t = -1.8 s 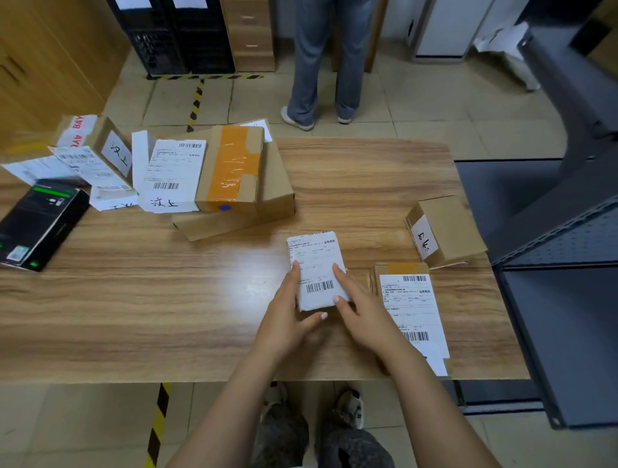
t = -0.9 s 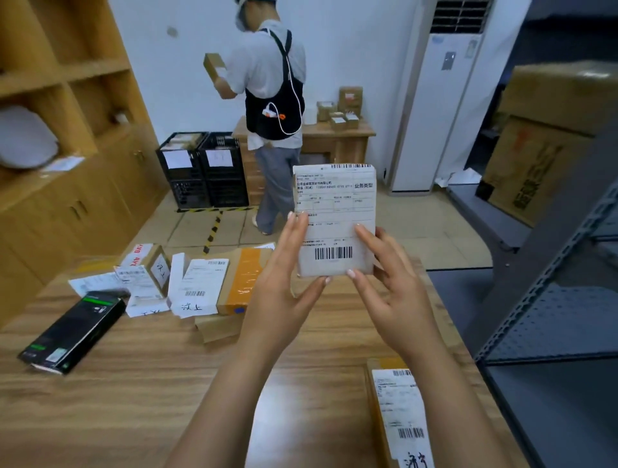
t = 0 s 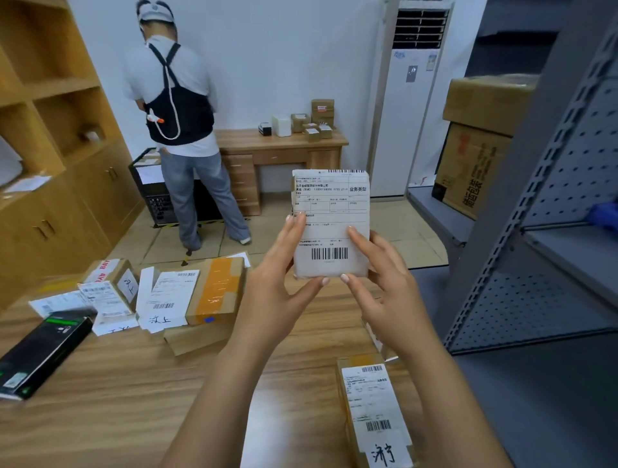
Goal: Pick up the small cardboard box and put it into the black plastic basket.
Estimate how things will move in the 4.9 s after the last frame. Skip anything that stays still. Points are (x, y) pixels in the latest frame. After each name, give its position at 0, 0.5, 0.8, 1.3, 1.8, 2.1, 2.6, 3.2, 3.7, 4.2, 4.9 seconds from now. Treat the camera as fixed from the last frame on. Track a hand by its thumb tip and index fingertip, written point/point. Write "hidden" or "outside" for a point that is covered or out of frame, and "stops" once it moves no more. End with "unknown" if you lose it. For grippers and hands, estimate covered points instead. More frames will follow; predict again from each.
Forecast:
small box covered by a white shipping label: (330, 223) (373, 249) (399, 279) outside hidden hidden hidden hidden hidden hidden hidden
left hand: (325, 280)/(300, 214) (363, 303)/(346, 234) (371, 329)/(373, 255) outside unknown
right hand: (345, 274)/(351, 228) (384, 298)/(387, 255) (391, 334)/(410, 290) unknown

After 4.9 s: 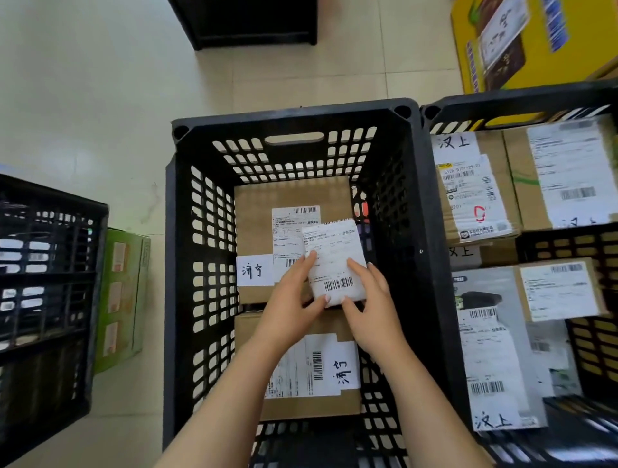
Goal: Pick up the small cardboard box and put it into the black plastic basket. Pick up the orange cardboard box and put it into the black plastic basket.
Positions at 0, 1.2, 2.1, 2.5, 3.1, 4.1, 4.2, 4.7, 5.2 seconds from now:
small box covered by a white shipping label: (334, 262) (376, 345) (290, 367) (270, 373) (250, 380) hidden hidden hidden hidden
left hand: (327, 297)/(313, 251) (362, 381)/(356, 327) (290, 400)/(272, 344) (278, 417)/(249, 351) (251, 425)/(225, 359) unknown
right hand: (345, 299)/(347, 260) (382, 398)/(377, 349) (309, 398)/(319, 338) (292, 404)/(295, 335) (271, 417)/(274, 345) unknown

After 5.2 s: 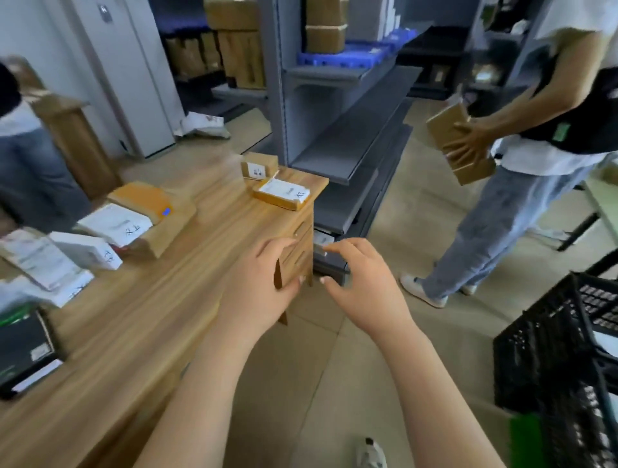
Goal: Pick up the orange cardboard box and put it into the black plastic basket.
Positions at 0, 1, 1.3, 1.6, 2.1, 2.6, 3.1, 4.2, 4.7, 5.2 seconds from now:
orange-taped cardboard box with a long label: (283, 193) (283, 193) (281, 191) (279, 206) (243, 178) (208, 66) (207, 54) (215, 124) (182, 203) outside
left hand: (299, 276)/(295, 240) (299, 178)/(286, 159) (295, 182)/(278, 168) (302, 196)/(274, 186) (278, 178)/(253, 157) (252, 101)/(241, 54) (247, 90)/(235, 45) (265, 126)/(242, 101) (251, 185)/(217, 167) (285, 385)/(237, 432)
right hand: (323, 277)/(322, 245) (312, 170)/(302, 152) (304, 179)/(291, 164) (306, 194)/(286, 180) (282, 167)/(262, 150) (261, 94)/(251, 53) (256, 82)/(250, 39) (265, 122)/(242, 97) (243, 183)/(208, 166) (252, 374)/(202, 417)

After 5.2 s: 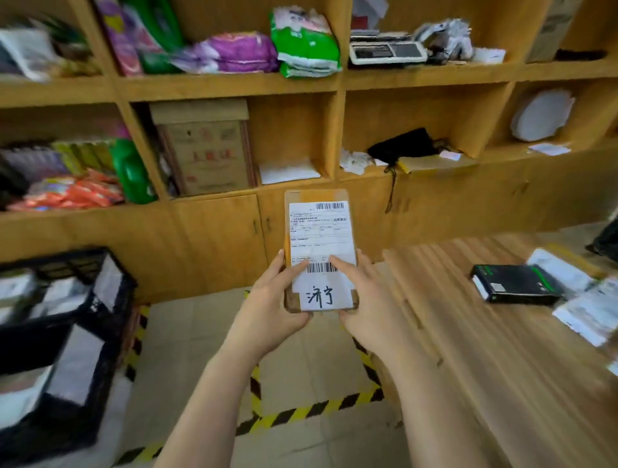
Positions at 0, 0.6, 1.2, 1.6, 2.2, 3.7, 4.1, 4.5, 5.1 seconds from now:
orange-taped cardboard box with a long label: (321, 251) (95, 236) outside outside outside (17, 384) (26, 386) (27, 389) outside
left hand: (316, 310)/(311, 254) (126, 279)/(89, 245) (28, 300)/outside outside outside (23, 396)/outside (17, 400)/outside (14, 401)/outside outside
right hand: (341, 307)/(331, 252) (150, 262)/(106, 233) (44, 280)/outside outside outside (46, 373)/(10, 386) (54, 370)/(14, 383) (54, 371)/(14, 389) outside

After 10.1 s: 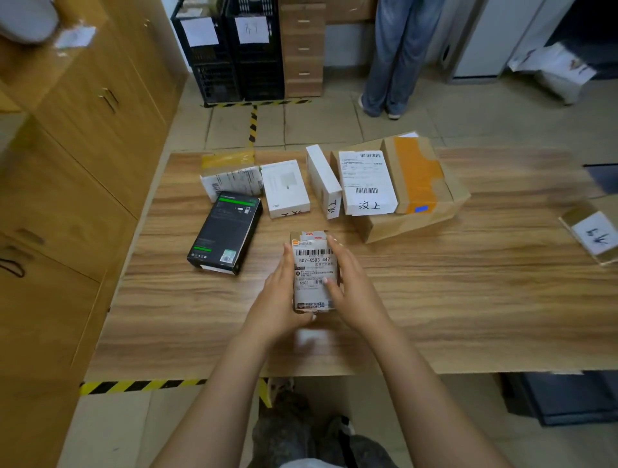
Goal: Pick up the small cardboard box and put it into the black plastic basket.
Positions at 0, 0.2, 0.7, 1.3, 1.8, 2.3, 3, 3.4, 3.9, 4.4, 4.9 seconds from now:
small cardboard box with red-and-white tape: (313, 271) (314, 258) (316, 251) (292, 248) (287, 236) (315, 100) (390, 21) (411, 45) (483, 45) (582, 197) hidden
left hand: (320, 315)/(285, 238) (315, 315)/(290, 246) (313, 295)/(293, 242) (292, 270)/(268, 243) (290, 257)/(263, 224) (303, 156)/(264, 88) (393, 107)/(386, 6) (408, 130)/(424, 65) (446, 130)/(477, 61) (466, 241)/(522, 211) unknown
right hand: (326, 278)/(328, 236) (322, 288)/(328, 241) (325, 283)/(329, 246) (308, 276)/(310, 244) (299, 265)/(298, 230) (321, 166)/(332, 99) (374, 128)/(446, 18) (419, 134)/(480, 41) (450, 143)/(547, 31) (489, 265)/outside unknown

